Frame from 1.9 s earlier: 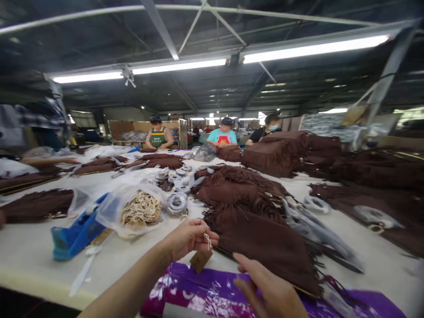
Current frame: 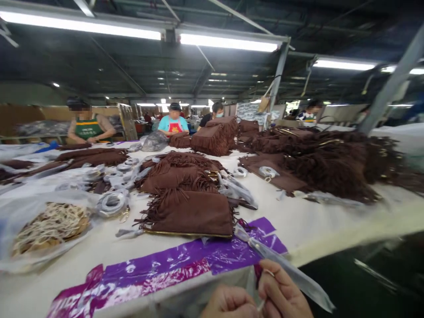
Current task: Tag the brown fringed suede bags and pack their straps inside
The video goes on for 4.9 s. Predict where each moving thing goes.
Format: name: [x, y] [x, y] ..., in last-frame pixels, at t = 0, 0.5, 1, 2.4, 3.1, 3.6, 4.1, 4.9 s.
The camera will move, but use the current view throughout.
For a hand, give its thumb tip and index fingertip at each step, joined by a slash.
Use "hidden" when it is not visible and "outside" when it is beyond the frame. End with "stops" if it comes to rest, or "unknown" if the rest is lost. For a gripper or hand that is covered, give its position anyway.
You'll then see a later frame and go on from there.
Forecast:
brown fringed suede bag: [189, 215] [189, 215] [188, 212] [179, 217] [177, 215] [177, 218] [178, 220] [187, 218]

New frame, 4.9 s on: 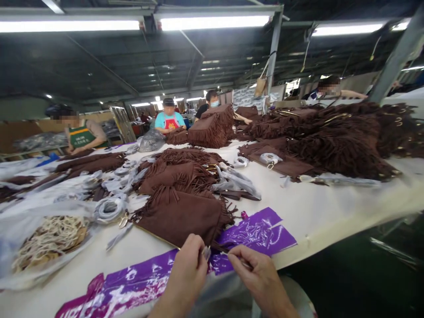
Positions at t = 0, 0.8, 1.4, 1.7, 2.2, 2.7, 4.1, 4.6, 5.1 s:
brown paper hang tag with string: hidden hidden hidden hidden hidden hidden hidden [179, 258] [229, 253]
left hand: [201, 254]/[206, 260] [202, 256]/[203, 261] [202, 250]/[209, 258] [198, 243]/[204, 248] [204, 225]/[208, 234] [211, 237]/[211, 248] [207, 236]/[218, 238] [167, 250]/[165, 254] [181, 273]/[192, 250]
right hand: [229, 255]/[230, 268] [215, 254]/[214, 266] [214, 254]/[213, 263] [215, 251]/[211, 253] [212, 231]/[213, 240] [216, 232]/[217, 242] [217, 239]/[216, 244] unknown

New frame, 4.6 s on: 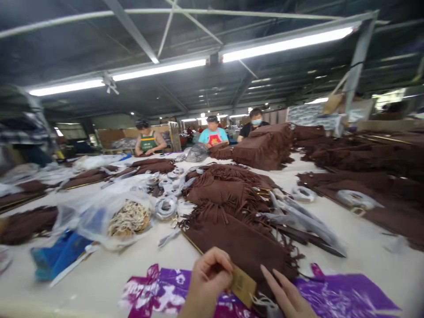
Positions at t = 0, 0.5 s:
brown paper hang tag with string: [242, 285] [307, 310]
left hand: [227, 270]/[221, 272] [236, 303]/[251, 281]

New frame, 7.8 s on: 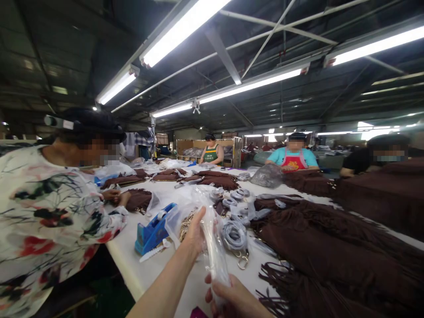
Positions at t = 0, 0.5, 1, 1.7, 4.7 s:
bundle of white plastic tag fasteners: [215, 252] [215, 259] [215, 248] [215, 232] [226, 274]
small clear plastic bag: [212, 238] [212, 245] [217, 252] [227, 262] [221, 302]
white tying strip: [152, 253] [152, 253] [152, 253] [152, 253] [157, 272]
left hand: [204, 208]/[215, 213] [216, 222]/[214, 230] unknown
right hand: [213, 281]/[208, 281] [215, 288]/[211, 288] [231, 272]/[223, 260] [228, 269]/[226, 259] [222, 289]/[227, 295]

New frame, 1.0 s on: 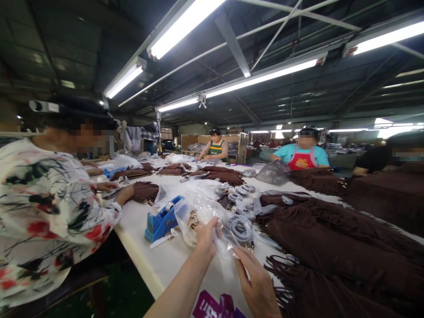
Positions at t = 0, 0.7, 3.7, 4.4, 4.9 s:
bundle of white plastic tag fasteners: [222, 238] [222, 224] [233, 263] [241, 264] [257, 251]
small clear plastic bag: [223, 243] [232, 253] [226, 288] stops
white tying strip: [162, 239] [162, 239] [166, 258] [185, 242] [232, 251]
right hand: [238, 261]/[230, 250] [235, 259]/[232, 249] [229, 276]/[233, 281] [237, 267]/[233, 274] [253, 251]/[245, 252]

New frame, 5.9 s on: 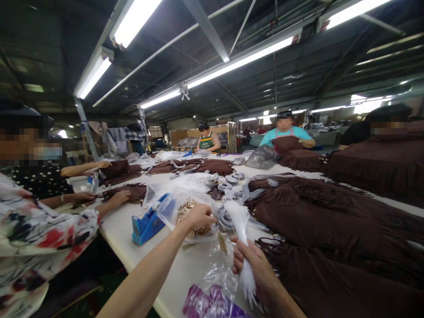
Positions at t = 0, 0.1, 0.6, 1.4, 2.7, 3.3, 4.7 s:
bundle of white plastic tag fasteners: [243, 247] [246, 248] [249, 245] [254, 237] [248, 242] [255, 237] [229, 223]
white tying strip: [216, 226] [216, 223] [220, 213] [242, 229] [239, 245] hidden hidden
brown paper hang tag with string: [223, 245] [217, 245] [213, 251] hidden hidden hidden hidden
left hand: [220, 212]/[215, 216] [222, 213]/[216, 215] [218, 196]/[215, 202] [248, 233]/[246, 228] [242, 254]/[237, 265] [212, 224]/[219, 266] [246, 226]/[233, 231]
right hand: [238, 241]/[233, 242] [239, 240]/[234, 242] [243, 237]/[240, 242] [249, 229]/[243, 235] [244, 241]/[238, 242] [250, 235]/[245, 239] [241, 239]/[238, 245]

